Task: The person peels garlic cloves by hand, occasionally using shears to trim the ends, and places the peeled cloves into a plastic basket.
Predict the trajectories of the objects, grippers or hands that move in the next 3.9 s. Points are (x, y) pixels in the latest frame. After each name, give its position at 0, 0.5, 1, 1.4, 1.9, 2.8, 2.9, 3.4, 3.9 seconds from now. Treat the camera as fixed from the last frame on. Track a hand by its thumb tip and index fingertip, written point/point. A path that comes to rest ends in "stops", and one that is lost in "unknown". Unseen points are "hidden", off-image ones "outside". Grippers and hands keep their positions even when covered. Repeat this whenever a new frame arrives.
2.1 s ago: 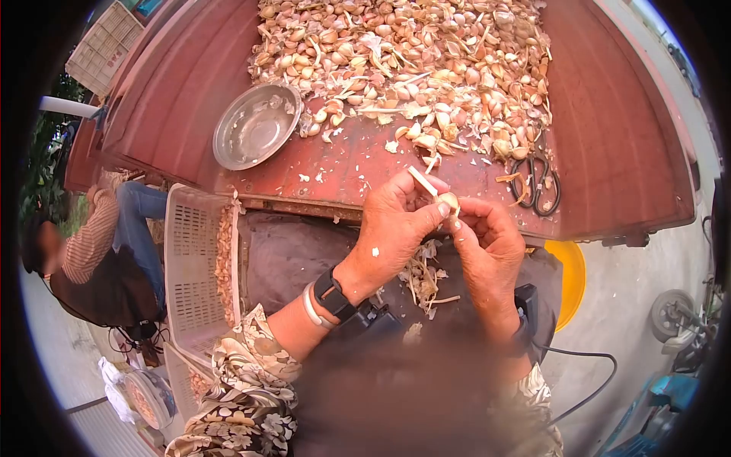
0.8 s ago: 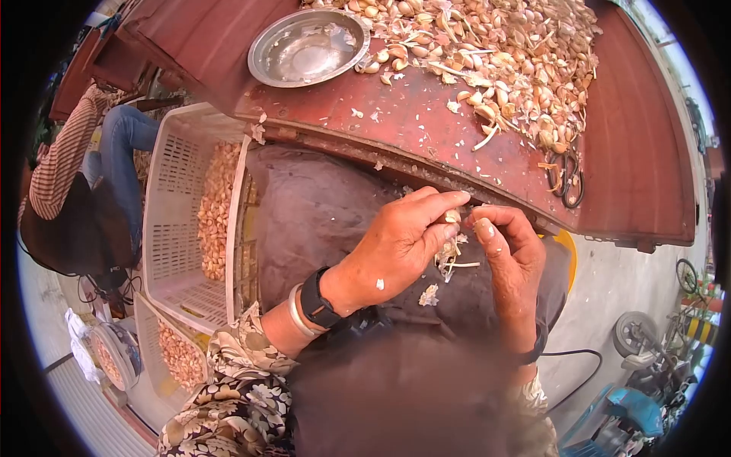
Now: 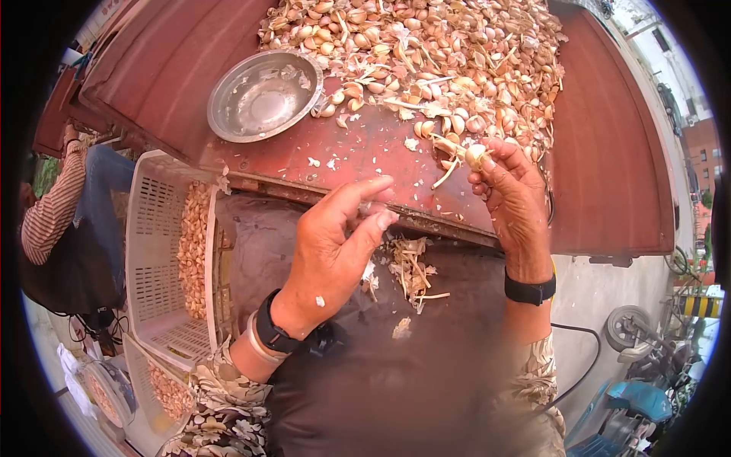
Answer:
garlic clove: (475, 155) (436, 223) (416, 233) (395, 245) (356, 264) (420, 353) hidden hidden hidden
garlic clove: hidden hidden hidden hidden (453, 157) (472, 235) (466, 236) (439, 242) hidden
left hand: (379, 218)/(383, 185) (436, 242)/(443, 214) outside outside (363, 289)/(370, 247) (428, 386)/(431, 364) outside outside (155, 262)/(162, 246)
right hand: (484, 158)/(482, 143) (503, 250)/(497, 242) (510, 244)/(512, 236) (506, 187)/(504, 182) (455, 157)/(455, 151) (483, 235)/(476, 220) (482, 234)/(474, 222) (456, 247)/(451, 234) (411, 178)/(414, 165)

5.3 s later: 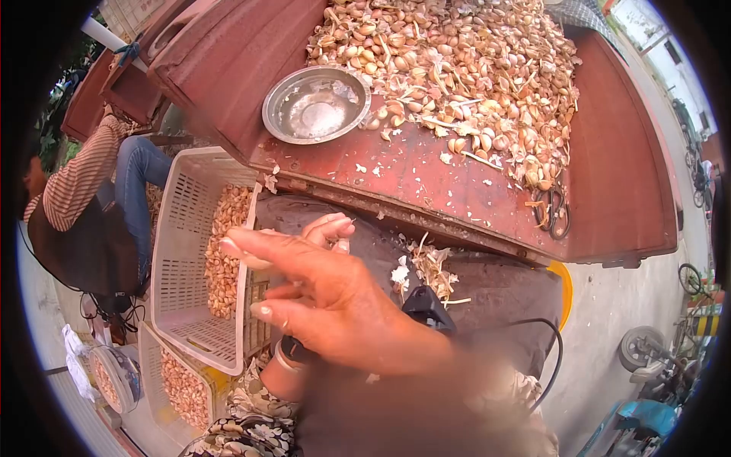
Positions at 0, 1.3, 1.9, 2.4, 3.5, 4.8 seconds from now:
left hand: (353, 247)/(352, 224) (479, 224)/(484, 212) outside outside/(519, 424) (144, 254)/(134, 237) (410, 239)/(416, 209)
right hand: (285, 284)/(270, 227) (493, 147)/(498, 142) (506, 173)/(498, 162) (513, 443)/(537, 419) (335, 178)/(317, 144) (426, 253)/(432, 234)

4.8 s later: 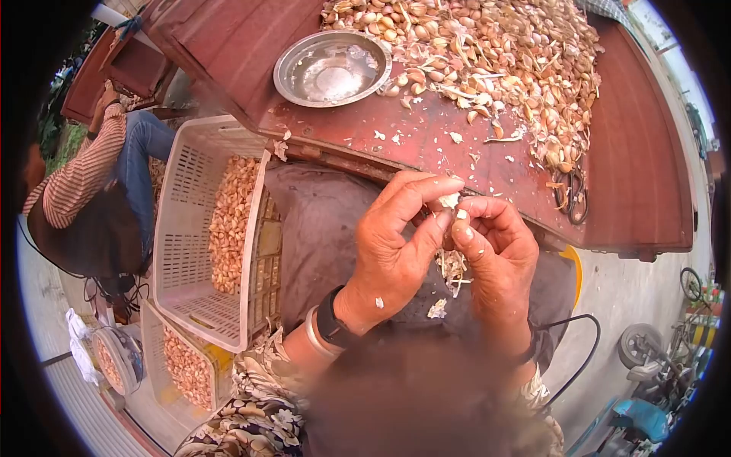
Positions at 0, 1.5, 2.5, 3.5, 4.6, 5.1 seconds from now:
garlic clove: hidden hidden (373, 230) (423, 273) hidden hidden
left hand: (440, 211)/(449, 178) outside (369, 243)/(360, 223) (220, 430)/(217, 405) outside (383, 256)/(392, 212)
right hand: (458, 227)/(463, 207) (337, 192)/(328, 148) (381, 241)/(382, 213) (447, 259)/(431, 251) (486, 113)/(488, 106) (481, 147)/(479, 141)

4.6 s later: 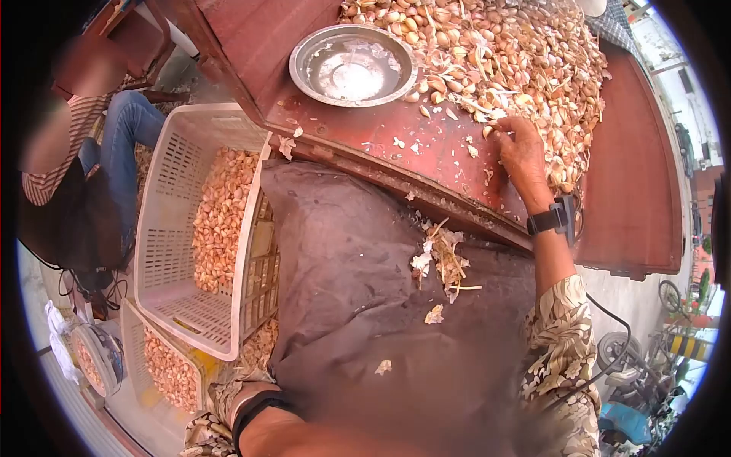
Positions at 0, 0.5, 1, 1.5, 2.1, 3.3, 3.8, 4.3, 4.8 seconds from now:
garlic clove: hidden hidden hidden (525, 166) hidden (550, 168) hidden hidden hidden
garlic clove: hidden hidden hidden hidden hidden hidden (474, 163) (513, 179) (520, 299)
left hand: outside (443, 286)/(449, 240) (199, 225)/(198, 202) (444, 133)/(453, 121) (446, 111)/(453, 102) (464, 106)/(464, 105) outside/(580, 445) outside/(541, 451) (500, 305)/(516, 294)
right hand: (503, 130)/(505, 123) (512, 171)/(508, 164) (504, 150)/(501, 137) (530, 155)/(522, 152) (537, 176)/(527, 174) (572, 172)/(546, 133) (503, 177)/(505, 163) (526, 179)/(511, 164) (531, 296)/(514, 285)

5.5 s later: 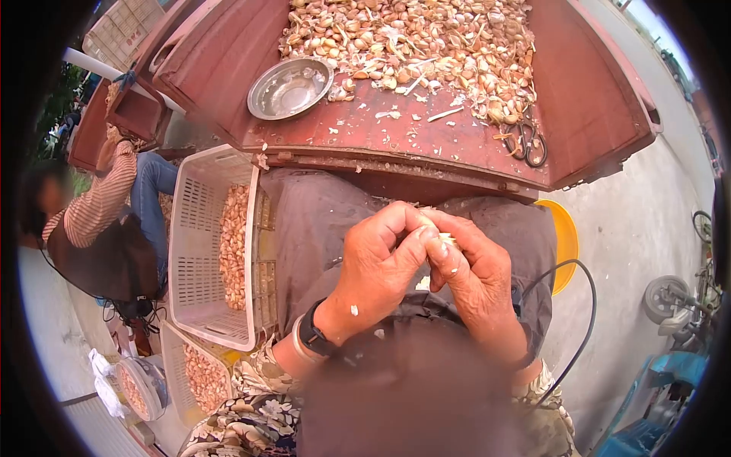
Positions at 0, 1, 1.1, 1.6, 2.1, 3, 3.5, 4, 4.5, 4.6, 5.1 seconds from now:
black metal shears: (525, 136) (521, 131) (522, 127) (509, 137) (456, 178) (473, 162) (613, 238) (561, 183) (542, 151) (534, 151) (514, 168)
garlic clove: hidden hidden (404, 91) (419, 104) (428, 119) (446, 181) hidden hidden hidden hidden hidden
plump garlic clove: hidden hidden hidden hidden hidden hidden hidden hidden (506, 142) (505, 155) (480, 180)
left hand: (432, 228)/(429, 241) (398, 86)/(396, 81) (404, 91)/(403, 85) (420, 101)/(423, 97) (431, 120)/(429, 112) (444, 181)/(454, 167) (250, 172)/(258, 152) (492, 113)/(499, 107) (505, 141)/(507, 141) (504, 159)/(507, 150) (477, 184)/(483, 166)
right hand: (440, 244)/(425, 219) (525, 140)/(535, 135) (523, 138)/(535, 133) (496, 152)/(499, 147) (437, 207)/(469, 193) (441, 180)/(452, 172) (595, 231)/(605, 228) (530, 198)/(537, 191) (517, 157)/(523, 153) (510, 158)/(516, 154) (485, 184)/(491, 179)

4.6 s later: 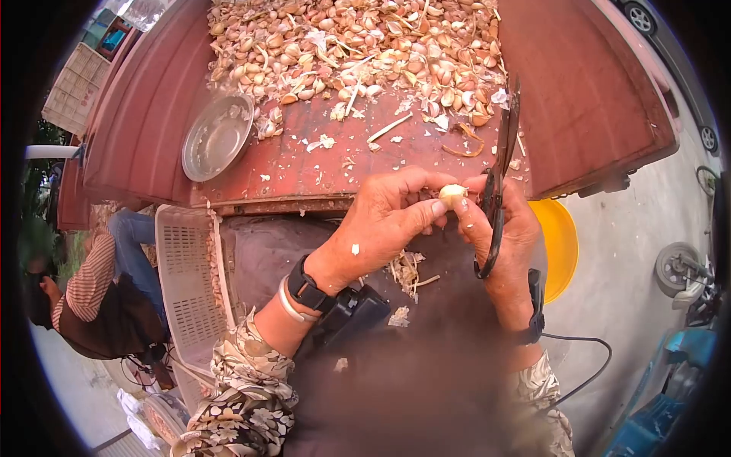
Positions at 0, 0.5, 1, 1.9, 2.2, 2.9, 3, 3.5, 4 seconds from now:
black metal shears: (498, 177) (460, 219) (434, 249) (392, 283) (388, 284) (436, 244) (423, 253) (465, 270) (486, 264)
plump garlic clove: (452, 195) (412, 245) (397, 270) (341, 236) (340, 239) (372, 270) (380, 283) (396, 290) (384, 292)
left hand: (447, 206)/(457, 184) (407, 253)/(415, 223) (393, 267)/(391, 263) (332, 244)/(337, 221) (330, 246)/(334, 228) (361, 275)/(374, 243) (372, 287)/(383, 255) (377, 298)/(388, 283) (366, 290)/(380, 270)
right hand: (457, 201)/(469, 189) (418, 251)/(429, 239) (398, 277)/(412, 267) (375, 312)/(410, 294) (369, 311)/(407, 307) (394, 274)/(402, 262) (377, 288)/(391, 270) (401, 288)/(411, 273) (447, 283)/(441, 269)

